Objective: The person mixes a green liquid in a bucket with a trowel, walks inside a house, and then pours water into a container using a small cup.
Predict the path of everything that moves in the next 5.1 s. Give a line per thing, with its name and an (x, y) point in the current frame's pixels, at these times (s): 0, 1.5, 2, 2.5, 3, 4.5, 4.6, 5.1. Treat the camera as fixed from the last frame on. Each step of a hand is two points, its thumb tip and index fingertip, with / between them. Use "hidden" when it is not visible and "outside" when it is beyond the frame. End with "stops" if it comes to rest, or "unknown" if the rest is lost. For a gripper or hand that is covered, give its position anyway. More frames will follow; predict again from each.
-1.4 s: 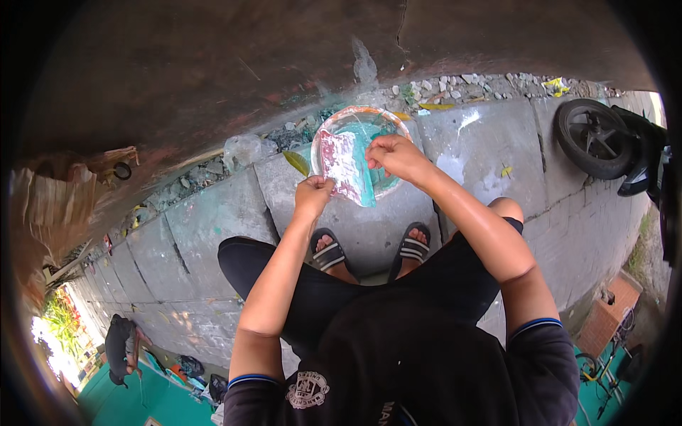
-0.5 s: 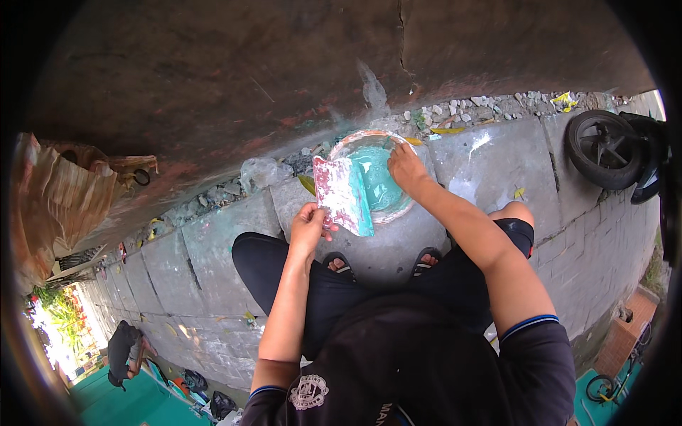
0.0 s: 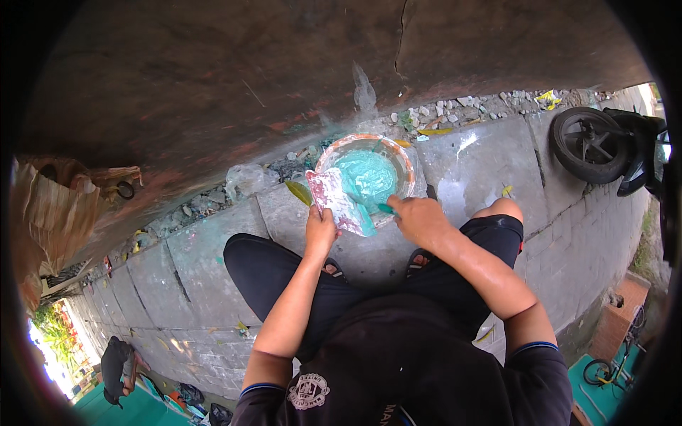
wide red paint-stained scraper: (339, 201) (332, 191) (334, 192) (336, 190) (333, 189) (314, 182) (313, 183) (321, 184)
small trowel with green neck: (384, 208) (365, 203) (367, 211) (380, 183) (368, 221) (375, 184) (375, 188) (355, 194)
right hand: (402, 216)/(397, 206) (370, 217)/(374, 204) (378, 227)/(379, 215) (388, 186)/(390, 187) (377, 240)/(381, 224) (381, 192)/(386, 194) (381, 198)/(385, 197) (360, 207)/(363, 195)

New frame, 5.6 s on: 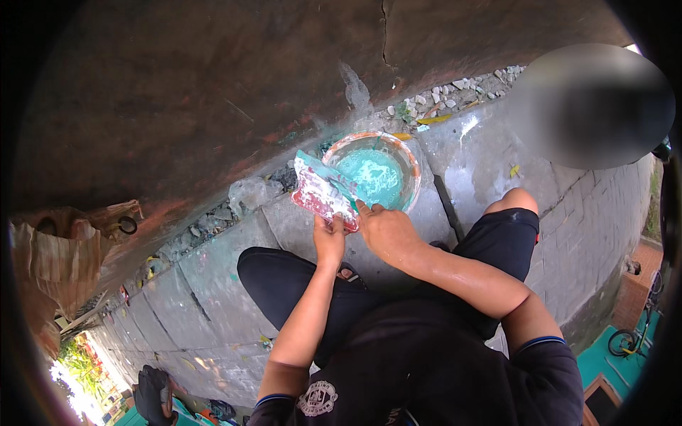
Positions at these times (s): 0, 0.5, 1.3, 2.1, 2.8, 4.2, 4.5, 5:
wide red paint-stained scraper: (324, 192) (322, 190) (325, 188) (323, 189) (331, 189) (321, 177) (323, 176) (325, 173)
small trowel with green neck: (353, 199) (357, 205) (376, 199) (388, 207) (383, 189) (379, 185) (370, 211) (385, 187)
left hand: (339, 216)/(333, 207) (337, 214)/(331, 205) (335, 213)/(327, 203) (329, 210)/(324, 201) (334, 214)/(330, 198) (326, 204)/(322, 196) (330, 204)/(326, 195) (331, 204)/(329, 200)
right hand: (365, 218)/(365, 200) (369, 225)/(371, 206) (388, 224)/(384, 206) (410, 228)/(400, 206) (407, 208)/(393, 188) (388, 188)/(393, 186) (381, 221)/(384, 208) (394, 199)/(394, 191)

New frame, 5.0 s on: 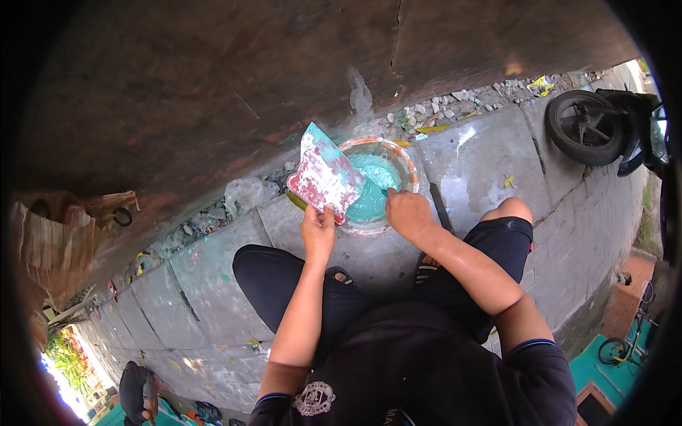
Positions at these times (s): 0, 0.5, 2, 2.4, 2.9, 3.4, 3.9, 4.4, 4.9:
wide red paint-stained scraper: (325, 175) (339, 195) (325, 197) (323, 195) (328, 198) (317, 196) (314, 198) (308, 190) (306, 189)
small trowel with green neck: (384, 192) (388, 197) (365, 202) (365, 208) (352, 190) (327, 168) (321, 148) (383, 186) (381, 208)
left hand: (329, 205)/(328, 202) (309, 219)/(310, 206) (301, 208)/(298, 195) (302, 207)/(299, 193) (302, 207)/(299, 193) (292, 206)/(287, 191) (289, 207)/(285, 194) (285, 205)/(280, 193) (284, 205)/(278, 194)
right hand: (392, 203)/(392, 196) (403, 206)/(398, 196) (390, 228)/(380, 206) (391, 232)/(378, 211) (382, 220)/(368, 197) (355, 194)/(339, 173) (345, 164)/(338, 149) (387, 195)/(385, 187) (410, 226)/(396, 208)

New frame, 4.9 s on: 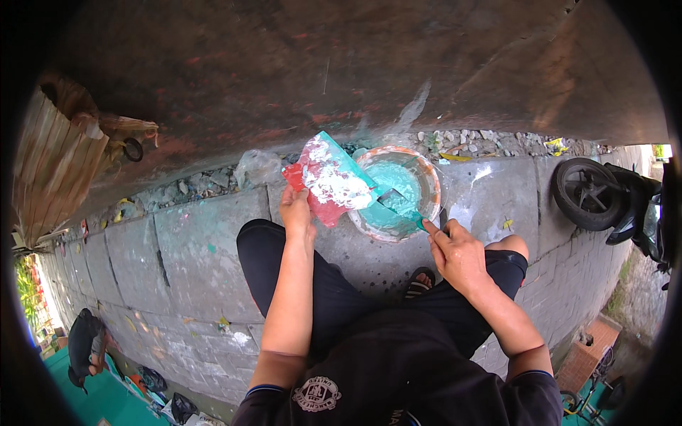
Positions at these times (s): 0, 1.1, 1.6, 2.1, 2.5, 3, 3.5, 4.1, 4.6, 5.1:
wide red paint-stained scraper: (331, 179) (339, 178) (333, 181) (347, 187) (377, 208) (373, 207) (378, 193) (368, 183) (372, 183) (364, 184)
small trowel with green neck: (413, 217) (372, 175) (363, 175) (389, 152) (421, 199) (398, 215) (424, 199) (389, 204) (397, 196) (387, 206)
left hand: (305, 189)/(301, 176) (314, 184)/(311, 170) (311, 186)/(308, 171) (318, 186)/(316, 171) (367, 195)/(360, 187) (367, 179)/(360, 178) (370, 188)/(365, 180) (370, 205)/(364, 193) (369, 206)/(367, 197) (364, 209)/(365, 200)
right hand: (436, 241)/(428, 221) (395, 203)/(386, 182) (389, 199)/(378, 177) (408, 167)/(405, 152) (428, 203)/(430, 204) (407, 217)/(409, 219) (434, 207)/(430, 205) (397, 210)/(398, 210) (396, 207)/(396, 202) (390, 215)/(393, 205)

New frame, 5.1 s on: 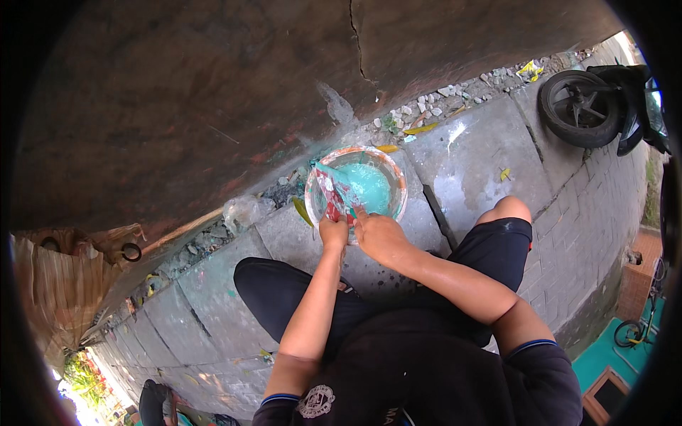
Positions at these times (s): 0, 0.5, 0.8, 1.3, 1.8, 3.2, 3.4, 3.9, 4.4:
wide red paint-stained scraper: (334, 193) (335, 190) (332, 191) (341, 193) (329, 196) (335, 195) (359, 214) (353, 209) (328, 180)
small trowel with green neck: (352, 210) (355, 196) (355, 206) (367, 193) (351, 194) (368, 190) (399, 199) (376, 197) (372, 191)
left hand: (342, 216)/(341, 207) (341, 212)/(340, 205) (340, 213)/(339, 207) (343, 211)/(342, 206) (340, 212)/(341, 206) (330, 211)/(332, 202) (336, 223)/(343, 211) (343, 203)/(347, 199) (321, 206)/(324, 195)
right hand: (355, 218)/(359, 206) (359, 207)/(363, 198) (362, 220)/(367, 216) (366, 206)/(369, 198) (360, 208)/(364, 194) (376, 209)/(376, 187) (410, 210)/(407, 195) (381, 198)/(386, 196) (379, 191)/(384, 193)

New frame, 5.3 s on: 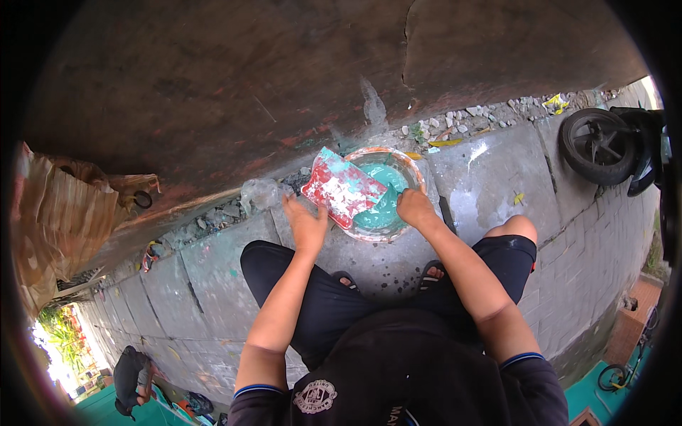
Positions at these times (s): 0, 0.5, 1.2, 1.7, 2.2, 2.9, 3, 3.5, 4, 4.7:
wide red paint-stained scraper: (343, 187) (346, 195) (300, 183) (290, 179) (302, 183) stops
small trowel with green neck: (397, 193) (405, 199) (369, 188) (397, 198) (365, 203) (370, 206) (386, 212) (407, 170) (393, 217) (367, 207)
left hand: (317, 206)/(302, 196) (333, 205)/(334, 202) (288, 190)/(289, 189) (281, 188)/(279, 184) (292, 186)/(291, 182) stops
right hand: (401, 197)/(406, 200) (414, 209)/(412, 199) (370, 193)/(377, 197) (399, 198)/(408, 198) (372, 206)/(377, 207) (377, 210)/(382, 208) (393, 211)/(396, 209) (417, 177)/(418, 175) (397, 218)/(406, 221) (369, 205)/(371, 214)

